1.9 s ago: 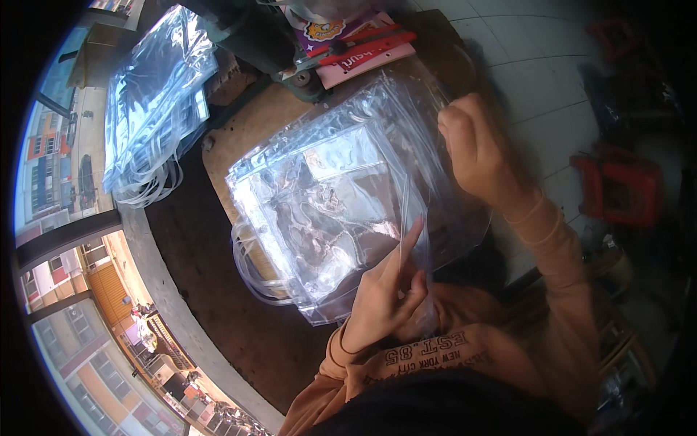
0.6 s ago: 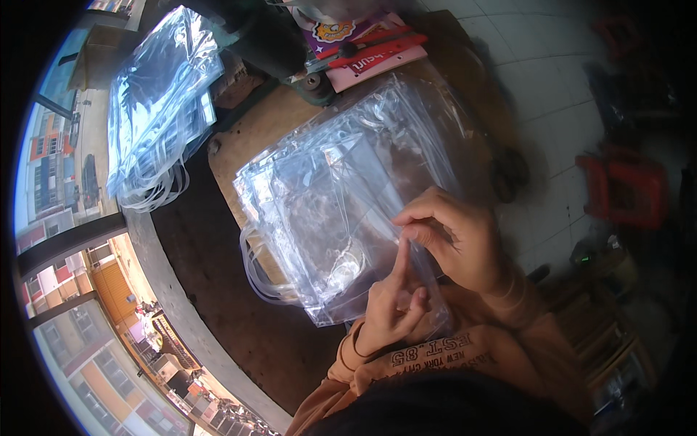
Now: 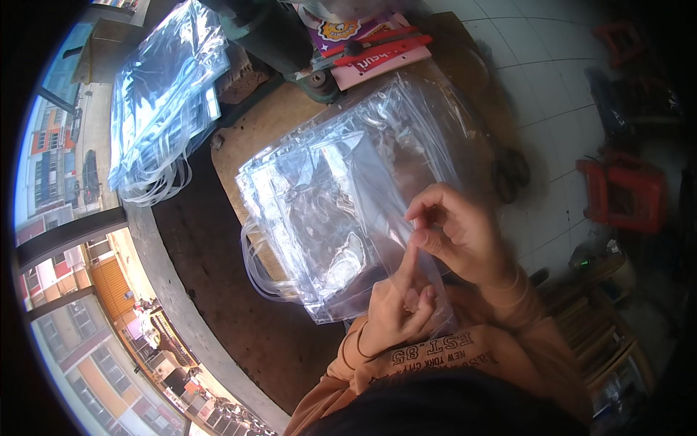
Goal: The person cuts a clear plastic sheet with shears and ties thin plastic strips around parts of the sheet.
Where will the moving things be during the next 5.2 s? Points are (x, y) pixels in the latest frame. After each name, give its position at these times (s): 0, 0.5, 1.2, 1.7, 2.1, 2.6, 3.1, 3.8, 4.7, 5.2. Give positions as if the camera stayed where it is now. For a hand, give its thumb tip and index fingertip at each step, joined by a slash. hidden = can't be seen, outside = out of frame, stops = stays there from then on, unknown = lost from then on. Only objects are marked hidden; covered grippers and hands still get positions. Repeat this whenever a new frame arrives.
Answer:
black-handled metal shears: (503, 162) (503, 162) (503, 162) (503, 162) (527, 193) (432, 262) (428, 262) (433, 256) (424, 247) (430, 237)
clear plastic bag with handles: (351, 223) (343, 224) (339, 234) stops
left hand: (428, 290)/(409, 235) (386, 238)/(391, 232) (383, 235)/(389, 231) (377, 229)/(382, 217) (377, 229)/(380, 218) (368, 241)/(368, 226) (365, 250)/(365, 229) (383, 223)/(376, 209) (382, 217)/(373, 205) (378, 215)/(372, 203)
right hand: (411, 235)/(411, 220) (413, 245)/(410, 241) (430, 222)/(421, 211) (505, 180)/(510, 147) (517, 238)/(515, 182) (431, 305)/(442, 257) (426, 309)/(438, 255) (452, 330)/(428, 258) (437, 327)/(424, 252) (437, 296)/(440, 227)

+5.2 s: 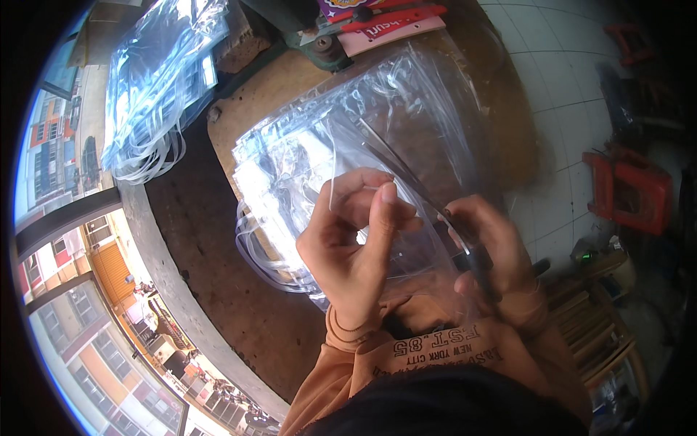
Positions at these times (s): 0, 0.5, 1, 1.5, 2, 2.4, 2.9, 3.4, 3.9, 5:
black-handled metal shears: (441, 216) (511, 121) (520, 126) stops
clear plastic bag with handles: (338, 205) (339, 202) (342, 201) (317, 219) (334, 201) (366, 183) (371, 183) (347, 204) stops
clear plastic bag with handles: (163, 65) (163, 65) (163, 65) (163, 65) (163, 65) (163, 65) (163, 65) (164, 54) (103, 62) (384, 157)
left hand: (387, 187)/(381, 173) (407, 205)/(388, 185) (425, 217)/(396, 196) (412, 233)/(372, 201) (430, 223)/(396, 181) (456, 226)/(459, 167) (369, 155)/(340, 107) (229, 20)/(206, 35) (86, 117)/(93, 81) (463, 294)/(458, 281)
right hand: (447, 281)/(451, 206) (521, 137)/(520, 107) (438, 215)/(437, 193) (398, 186)/(394, 184) (605, 96)/(617, 90) (513, 193)/(517, 176) (458, 203)/(456, 190) (462, 197)/(465, 192) (464, 195)/(470, 188) (521, 246)/(508, 257)

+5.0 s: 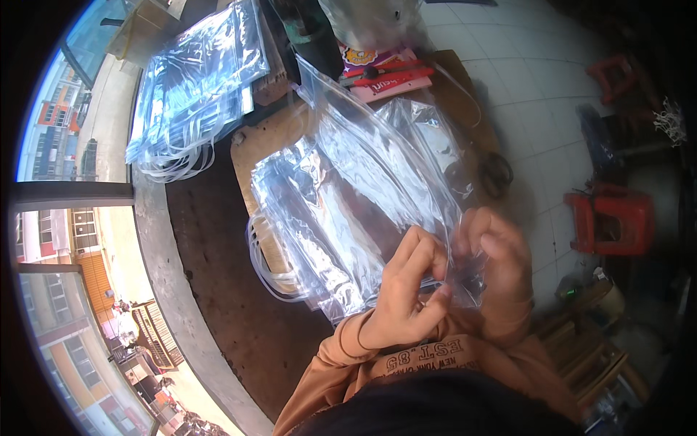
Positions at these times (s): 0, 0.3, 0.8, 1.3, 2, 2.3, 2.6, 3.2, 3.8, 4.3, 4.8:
clear plastic bag with handles: (381, 180) (382, 177) (384, 174) (387, 175) (401, 196) (402, 203) (397, 228) (375, 244) (438, 174) (416, 255) (140, 267)
left hand: (443, 288)/(438, 275) (444, 285)/(442, 279) (447, 269)/(445, 272) (463, 256)/(460, 242) (454, 254)/(438, 224) (444, 255)/(428, 222) (389, 229)/(360, 203) (280, 254)/(241, 231) (319, 217)/(255, 145) (377, 273)/(338, 214) (106, 372)/(114, 371)
right hand: (486, 241)/(477, 254) (489, 232)/(481, 246) (491, 223)/(482, 228) (474, 256)/(479, 245) (501, 253)/(478, 268) (501, 255)/(481, 274) (528, 246)/(502, 267) (554, 211)/(531, 240) (564, 183)/(552, 208) (587, 281)/(559, 277) (521, 198)/(509, 185)

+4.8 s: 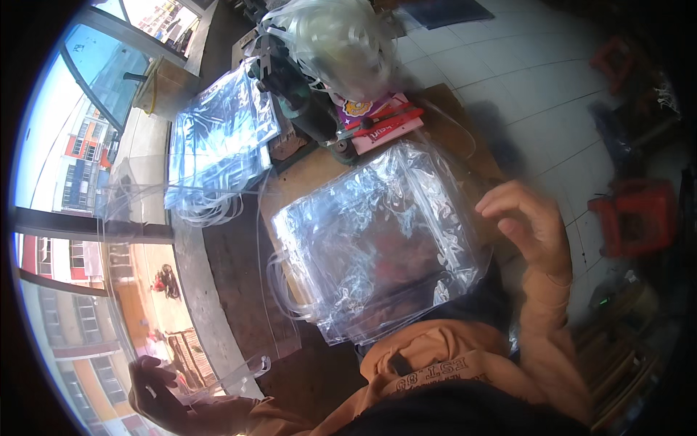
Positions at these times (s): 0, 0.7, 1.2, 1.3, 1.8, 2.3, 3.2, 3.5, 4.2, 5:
black-handled metal shears: (490, 190) (490, 190) (490, 190) (490, 190) (490, 190) (490, 190) (428, 285) (434, 280) (435, 266) (430, 264)
clear plastic bag with handles: (185, 289) (374, 245) (372, 238) (374, 236) (361, 237) (354, 235) (350, 237) (351, 235) (353, 234) (346, 234)
left hand: (145, 364)/(153, 364) (422, 293)/(426, 302) (404, 283)/(405, 265) (400, 283)/(417, 261) (390, 288)/(407, 256) (375, 284)/(392, 256) (384, 304)/(399, 263) (393, 301)/(408, 259) (413, 298)/(416, 256) (399, 295)/(419, 252)
right hand: (496, 224)/(489, 212) (443, 264)/(438, 249) (436, 253)/(442, 247) (437, 254)/(439, 245) (448, 247)/(451, 243) (505, 208)/(503, 176) (441, 350)/(434, 311) (436, 341)/(432, 304) (446, 325)/(443, 296) (436, 330)/(444, 291)

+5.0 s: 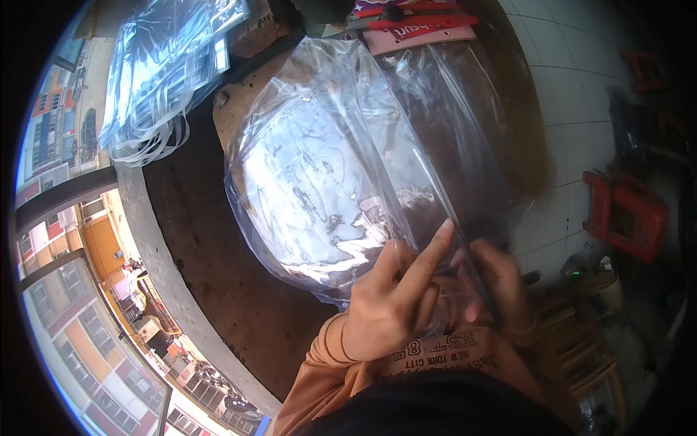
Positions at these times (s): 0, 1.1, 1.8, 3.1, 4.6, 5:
black-handled metal shears: (462, 242) (462, 246) (462, 245) (458, 245) (453, 242) (495, 220)
left hand: (410, 276)/(452, 226) (417, 278)/(456, 230) (416, 282)/(455, 233) (409, 287)/(449, 234) (398, 303)/(437, 229) (392, 304)/(427, 237)
right hand: (451, 323)/(458, 262) (447, 330)/(458, 266) (455, 332)/(455, 263) (455, 331)/(449, 262) (441, 332)/(445, 259) (477, 290)/(488, 219)

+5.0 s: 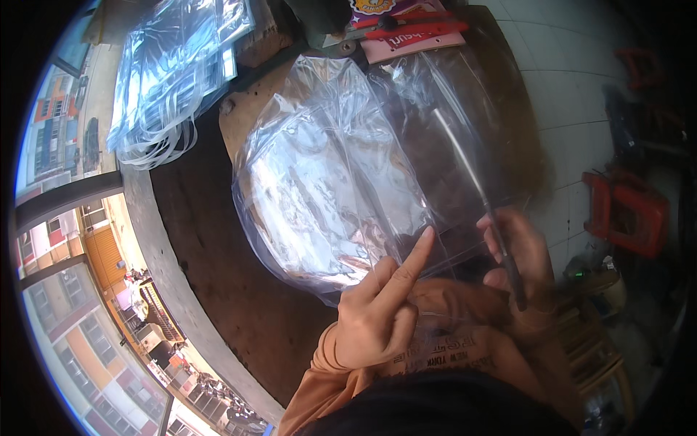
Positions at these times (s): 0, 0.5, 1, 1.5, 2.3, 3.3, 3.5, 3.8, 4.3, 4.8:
black-handled metal shears: (490, 214) (521, 131) (531, 144) (531, 144) (531, 144) (531, 144) (530, 142) (555, 189) (492, 272) (481, 267)
clear plastic bag with handles: (335, 191) (336, 197) (339, 200) (332, 204) (350, 205) (383, 229) stops
left hand: (393, 301)/(424, 231) (391, 307)/(437, 264) (393, 309)/(441, 271) (411, 302)/(418, 299) (433, 301)/(457, 273) (409, 194)/(418, 197) (411, 187)/(423, 189) (405, 183)/(417, 184) (439, 163)/(441, 158) (439, 175)/(438, 152)
right hand: (477, 284)/(485, 216) (525, 154)/(532, 127) (432, 256)/(435, 238) (424, 246)/(421, 237) (436, 235)/(437, 206) (523, 162)/(533, 132) (523, 162)/(530, 128) (544, 212)/(547, 164) (463, 319)/(472, 282) (456, 310)/(467, 278)

